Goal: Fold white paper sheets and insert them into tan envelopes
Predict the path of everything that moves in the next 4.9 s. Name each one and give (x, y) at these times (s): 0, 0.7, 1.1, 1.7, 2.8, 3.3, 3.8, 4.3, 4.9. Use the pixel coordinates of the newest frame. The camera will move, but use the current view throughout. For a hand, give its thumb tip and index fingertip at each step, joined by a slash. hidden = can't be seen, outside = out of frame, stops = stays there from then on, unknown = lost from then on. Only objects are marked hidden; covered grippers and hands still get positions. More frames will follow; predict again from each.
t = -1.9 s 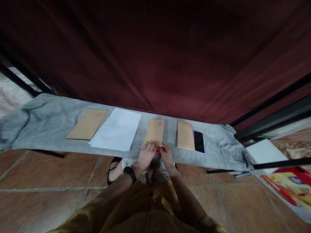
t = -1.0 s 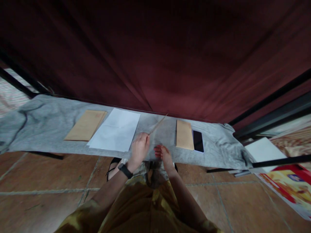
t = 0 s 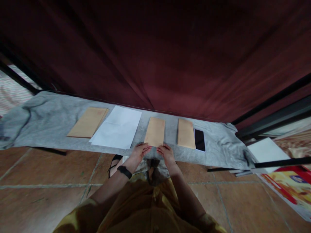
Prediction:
left hand: (149, 145)/(148, 144) (145, 143)/(142, 141) (144, 145)/(143, 142) (154, 160)/(157, 151) (146, 155)/(146, 148) (143, 145)/(143, 142) (145, 146)/(146, 140) (148, 154)/(150, 145) (148, 155)/(151, 147)
right hand: (159, 145)/(162, 146) (158, 147)/(160, 146) (159, 148)/(161, 145) (156, 151)/(153, 147) (161, 153)/(158, 148) (162, 148)/(160, 146) (159, 146)/(157, 143) (158, 142)/(157, 136) (156, 138)/(154, 133)

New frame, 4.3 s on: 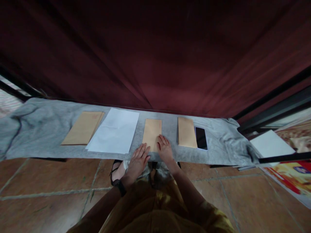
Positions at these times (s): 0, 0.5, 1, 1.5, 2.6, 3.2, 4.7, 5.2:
left hand: (148, 157)/(150, 148) (148, 158)/(151, 149) (149, 158)/(150, 149) (148, 158)/(152, 149) (145, 146)/(143, 144) unknown
right hand: (159, 144)/(157, 137) (155, 140)/(153, 134) (146, 138)/(143, 134) (147, 129)/(145, 126) (159, 151)/(161, 142) (159, 151)/(161, 142) (157, 146)/(157, 148) (158, 147)/(159, 148)

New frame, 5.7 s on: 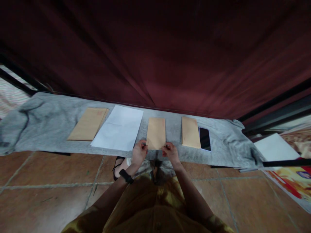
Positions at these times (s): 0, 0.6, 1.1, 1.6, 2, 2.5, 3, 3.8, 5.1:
tan envelope: (156, 133) (156, 133) (167, 131) (188, 129) (191, 131) stops
left hand: (147, 146)/(147, 143) (149, 146)/(146, 143) (162, 146)/(158, 144) (183, 142)/(180, 140) (186, 141)/(183, 139) (184, 141)/(183, 139) (182, 143)/(183, 138) (182, 144)/(186, 141) (129, 149)/(131, 143)
right hand: (162, 147)/(163, 146) (163, 148)/(164, 147) (175, 147)/(175, 145) (197, 144)/(197, 144) (200, 147)/(200, 146) (194, 152)/(193, 150) (194, 151)/(193, 149) (193, 151)/(192, 149) (164, 150)/(161, 149)

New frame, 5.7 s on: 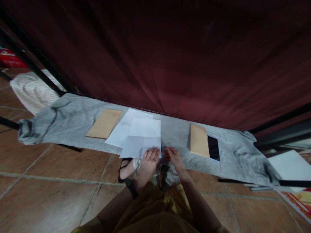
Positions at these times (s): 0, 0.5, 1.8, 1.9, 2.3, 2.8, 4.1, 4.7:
white paper sheet: (143, 137) (159, 141) (163, 136) stops
left hand: (154, 159)/(160, 151) (172, 170)/(173, 161) (162, 162)/(164, 153) (162, 163)/(164, 153) (163, 164)/(163, 155) (160, 163)/(163, 154) (116, 127)/(116, 125) (139, 135)/(141, 130)
right hand: (168, 149)/(165, 150) (172, 148)/(170, 147) (177, 145)/(177, 138) (176, 145)/(175, 138) (158, 149)/(156, 143) (162, 136)/(161, 131) (164, 135)/(163, 129) (159, 139)/(158, 133)

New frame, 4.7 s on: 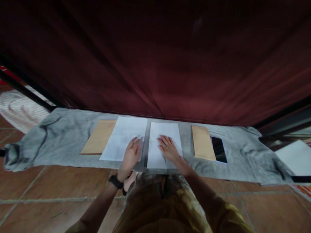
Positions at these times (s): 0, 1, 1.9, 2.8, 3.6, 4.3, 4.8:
left hand: (138, 146)/(139, 140) (154, 159)/(155, 150) (162, 166)/(163, 155) (153, 166)/(161, 161) (150, 161)/(152, 161) (155, 148)/(153, 150) (156, 163)/(160, 158)
right hand: (160, 146)/(158, 140) (178, 148)/(178, 141) (173, 168)/(173, 157) (174, 170)/(173, 159) (180, 166)/(177, 162) (181, 149)/(180, 152) (178, 164)/(176, 159)

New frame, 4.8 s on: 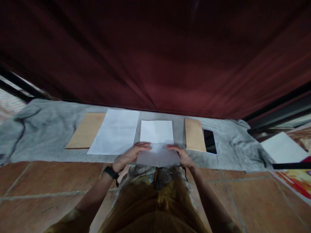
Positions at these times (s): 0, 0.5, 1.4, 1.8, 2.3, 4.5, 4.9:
white paper sheet: (157, 141) (157, 135) (157, 135) (157, 134) stops
left hand: (147, 156)/(151, 151) (145, 141)/(142, 147) (146, 141)/(145, 146) (144, 139)/(143, 138) (142, 137)/(142, 133) (142, 136)/(143, 130) (142, 136)/(143, 130)
right hand: (169, 156)/(167, 151) (169, 143)/(168, 143) (169, 142)/(169, 141) (170, 138)/(170, 139) (170, 134)/(171, 137) (170, 131)/(172, 134) (170, 131)/(172, 133)

